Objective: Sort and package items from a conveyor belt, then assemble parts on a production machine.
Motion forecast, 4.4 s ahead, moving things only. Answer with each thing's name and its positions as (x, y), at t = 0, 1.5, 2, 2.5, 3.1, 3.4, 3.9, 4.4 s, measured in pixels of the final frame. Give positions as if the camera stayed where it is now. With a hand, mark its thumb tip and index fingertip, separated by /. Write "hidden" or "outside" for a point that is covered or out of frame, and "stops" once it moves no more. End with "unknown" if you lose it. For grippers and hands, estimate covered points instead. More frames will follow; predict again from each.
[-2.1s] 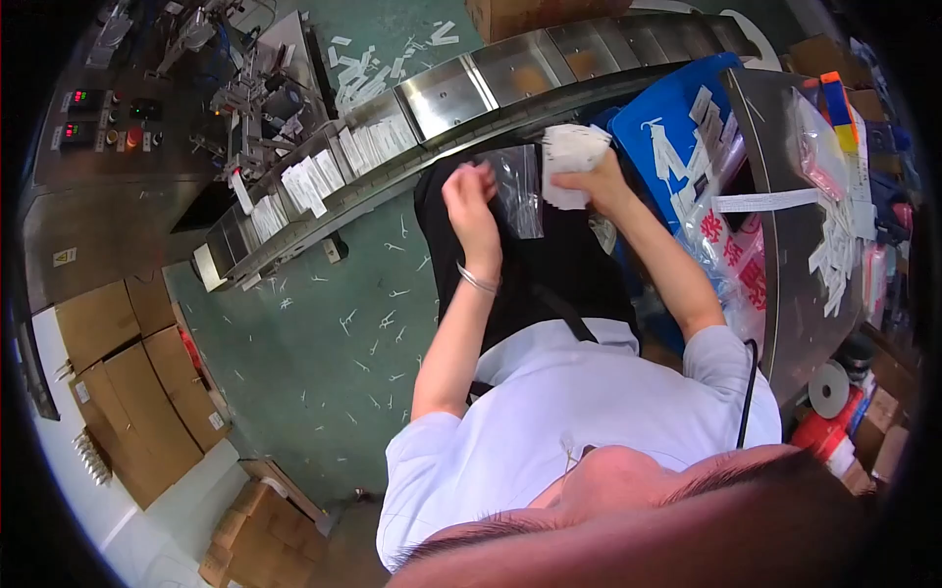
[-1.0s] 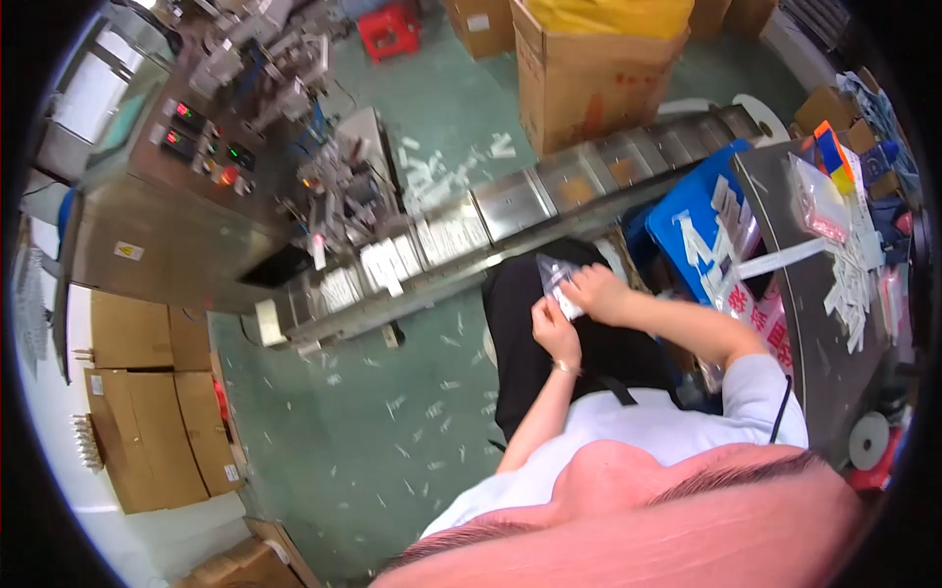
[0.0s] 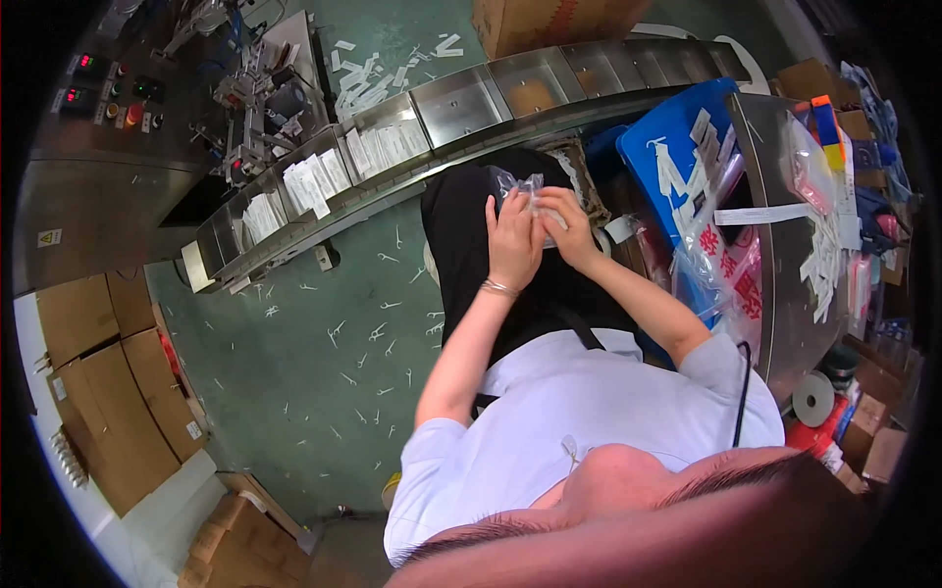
clear zip bag: (520, 198) (526, 244) (526, 244) (526, 244) (526, 244) (526, 244) (528, 229) (516, 231)
bundle of white paper sachets: (531, 210) (529, 248) (529, 248) (529, 248) (529, 248) (529, 248) (530, 232) hidden
bundle of white paper sachets: (387, 146) (361, 154) (362, 146) (440, 153) (452, 182) (464, 166) (586, 222) (538, 241)
left hand: (533, 215)/(525, 207) (363, 169)/(347, 166) (378, 164)/(358, 158) (420, 157)/(402, 147) (424, 163)/(439, 153) (417, 174)/(445, 160) (542, 235)/(534, 229) (517, 244)/(514, 235)
right hand: (544, 219)/(542, 203) (352, 137)/(367, 146) (355, 155)/(356, 151) (437, 162)/(434, 131) (452, 217)/(439, 167) (467, 198)/(458, 163) (584, 235)/(589, 209) (548, 239)/(541, 225)

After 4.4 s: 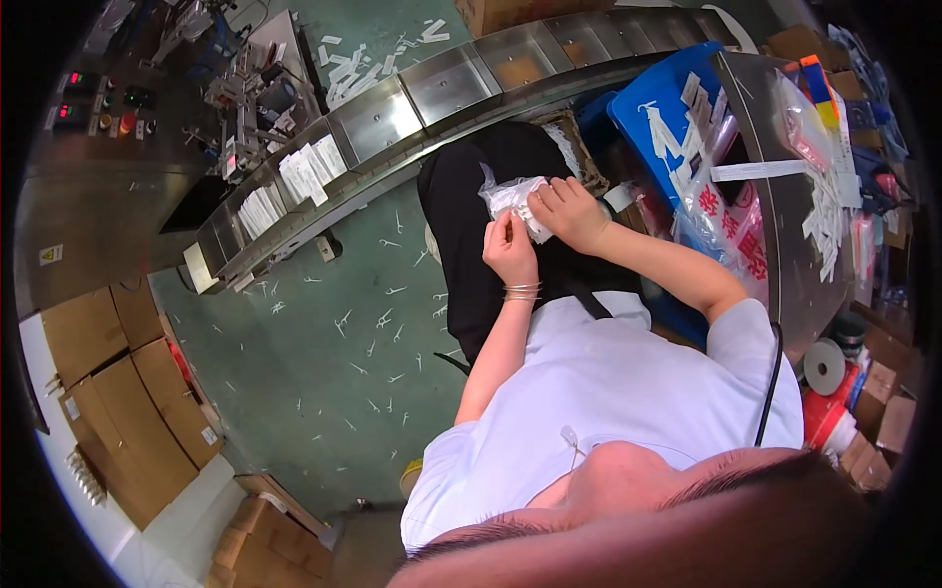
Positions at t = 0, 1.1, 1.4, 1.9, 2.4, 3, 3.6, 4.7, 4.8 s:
clear zip bag: (514, 203) (534, 202) (532, 209) (522, 192) (502, 206) (503, 200) (491, 193) (509, 201) (508, 201)
left hand: (516, 215)/(512, 207) (518, 197)/(515, 186) (553, 214)/(540, 191) (554, 203)/(527, 167) (480, 198)/(477, 194) (484, 208)/(481, 199) (490, 202)/(489, 196) (477, 163)/(479, 157) (478, 161)/(481, 157)
right hand: (546, 208)/(539, 194) (551, 194)/(543, 178) (551, 183)/(540, 157) (516, 181)/(516, 148) (502, 177)/(508, 172) (500, 233)/(498, 226) (499, 230)/(499, 226) (542, 239)/(547, 232) (546, 235)/(553, 230)

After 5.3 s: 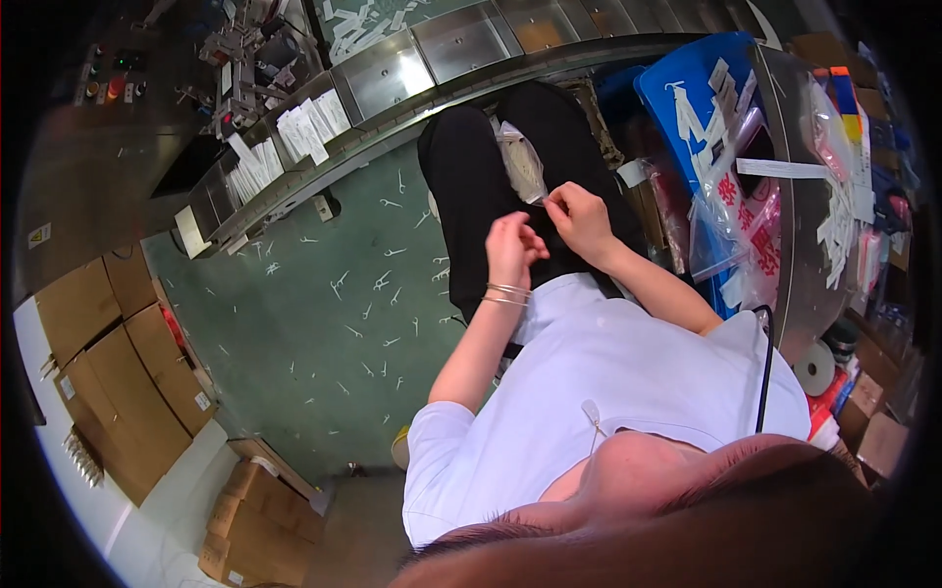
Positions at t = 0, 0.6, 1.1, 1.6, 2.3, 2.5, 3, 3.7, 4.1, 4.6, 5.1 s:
clear zip bag: (520, 163) (525, 163) (525, 162) (516, 153) (535, 151) (536, 154) (540, 164) (541, 159) (549, 151) (618, 159) (742, 375)
left hand: (516, 210)/(522, 211) (550, 210)/(563, 203) (555, 200)/(568, 189) (545, 181)/(560, 169) (571, 179)/(580, 184) (568, 180)/(578, 185) (586, 192)/(598, 202) (509, 138)/(502, 121) (518, 140)/(500, 119) (575, 150)/(568, 126) (720, 314)/(728, 293)
right hand: (552, 202)/(558, 202) (555, 199)/(561, 200) (554, 191)/(560, 192) (544, 174)/(549, 173) (535, 132)/(541, 130) (524, 122)/(529, 118) (550, 109)/(549, 110) (560, 149)/(568, 105) (582, 119)/(572, 105) (681, 143)/(671, 142) (733, 377)/(734, 386)

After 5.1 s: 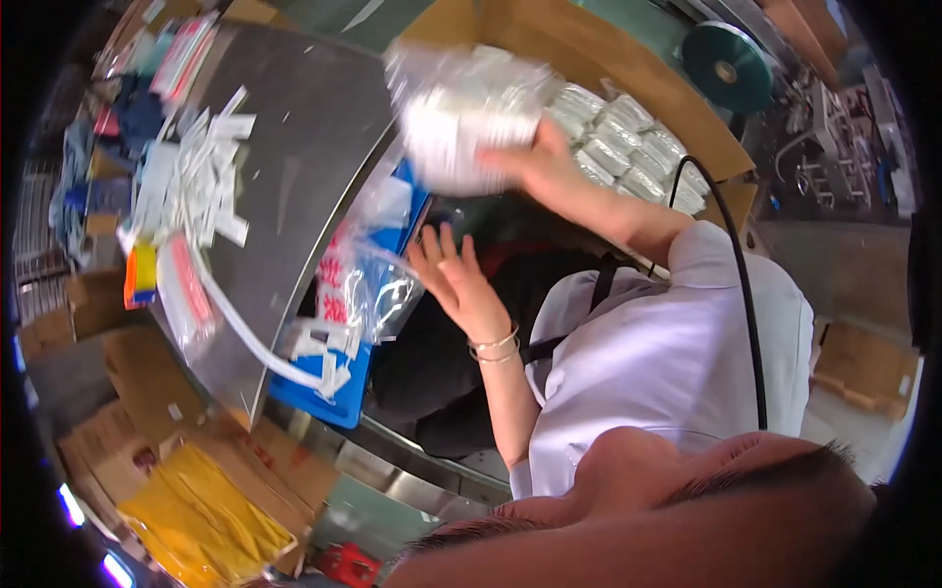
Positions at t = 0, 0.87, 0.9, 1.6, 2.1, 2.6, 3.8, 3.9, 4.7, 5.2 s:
clear zip bag: (465, 121) (527, 103) (527, 103) hidden hidden hidden hidden hidden hidden hidden
clear zip bag: hidden hidden hidden (436, 363) (456, 457) (474, 467) (447, 448) (450, 454) stops
left hand: (438, 271)/(409, 252) (444, 387)/(439, 388) (444, 378)/(439, 379) (470, 346)/(463, 354) (478, 433)/(474, 433) (480, 435)/(482, 430) (448, 424)/(458, 417) (452, 427)/(462, 419) (456, 436)/(467, 429) (499, 481)/(493, 465)
right hand: (482, 156)/(488, 106) (542, 105)/(551, 106) (522, 133)/(533, 135) (474, 365)/(477, 356) (453, 440)/(454, 433) (487, 435)/(479, 439) (462, 424)/(458, 418) (459, 427)/(460, 422) (461, 440)/(459, 449) (442, 494)/(433, 491)

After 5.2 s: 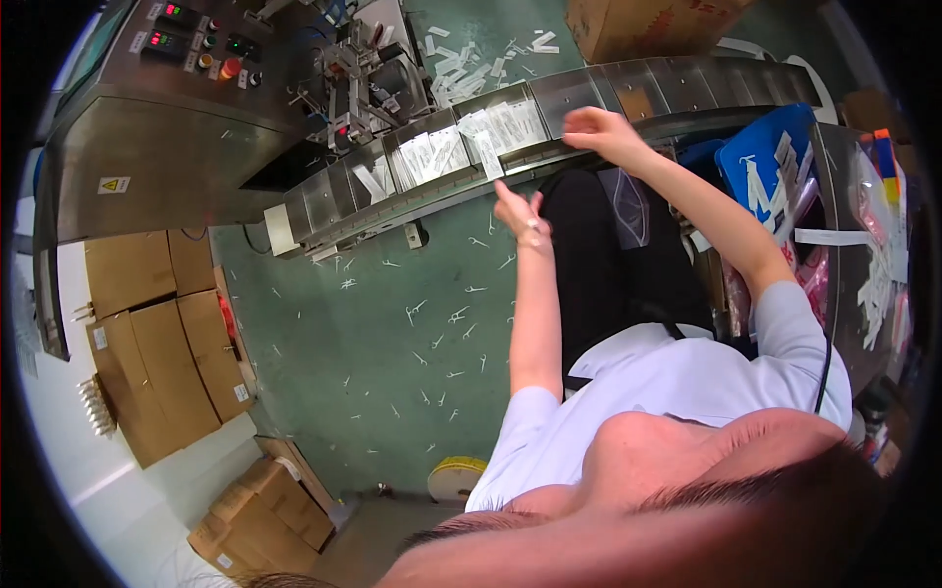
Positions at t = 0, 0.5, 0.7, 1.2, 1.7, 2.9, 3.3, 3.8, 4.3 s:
clear zip bag: (630, 209) (630, 209) (630, 209) (630, 209) (630, 209) (630, 209) (630, 209) (602, 198) (596, 197)
bundle of white paper sachets: (502, 129) (494, 130) (487, 131) (504, 119) (517, 94) (768, 174) (700, 179) (620, 209) (605, 200)
left hand: (496, 179)/(512, 184) (470, 147)/(497, 162) (473, 150)/(496, 176) (482, 164)/(480, 165) (474, 96)/(497, 89) (741, 131)/(759, 142) (644, 156)/(669, 148) (606, 218)/(608, 222) (608, 221)/(607, 223)
right hand: (568, 134)/(566, 121) (481, 141)/(533, 119) (472, 141)/(515, 127) (499, 120)/(505, 105) (515, 118)/(515, 90) (738, 190)/(762, 158) (685, 202)/(687, 156) (626, 223)/(621, 193) (621, 221)/(611, 199)

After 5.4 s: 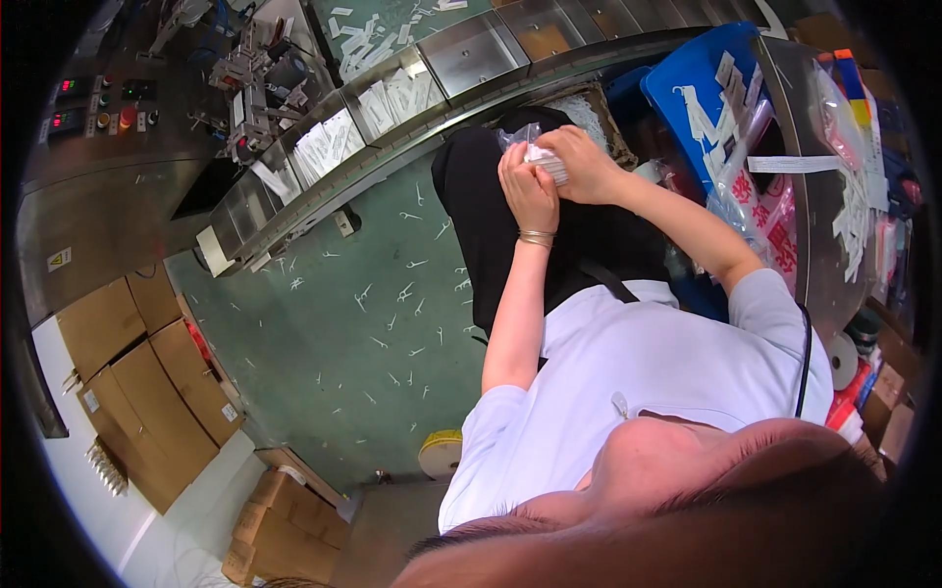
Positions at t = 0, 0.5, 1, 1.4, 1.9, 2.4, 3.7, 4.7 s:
clear zip bag: (533, 153) (539, 159) (515, 150) (546, 170) (538, 186) stops
bundle of white paper sachets: (545, 162) (550, 169) (555, 174) (559, 178) (544, 192) stops
bundle of white paper sachets: (395, 100) (395, 100) (395, 100) (395, 100) (395, 112) (396, 108) (383, 106) (470, 86)
left hand: (542, 165)/(537, 162) (557, 177)/(540, 161) (576, 184)/(563, 140) (573, 197)/(547, 150) (474, 176)/(445, 174) (474, 173)/(455, 167) (379, 131)/(363, 124) (458, 66)/(448, 54)
right hand: (552, 183)/(541, 149) (557, 164)/(547, 151) (559, 138)/(558, 140) (556, 175)/(557, 155) (380, 115)/(414, 99) (368, 112)/(406, 113) (372, 119)/(371, 113) (476, 122)/(462, 103)

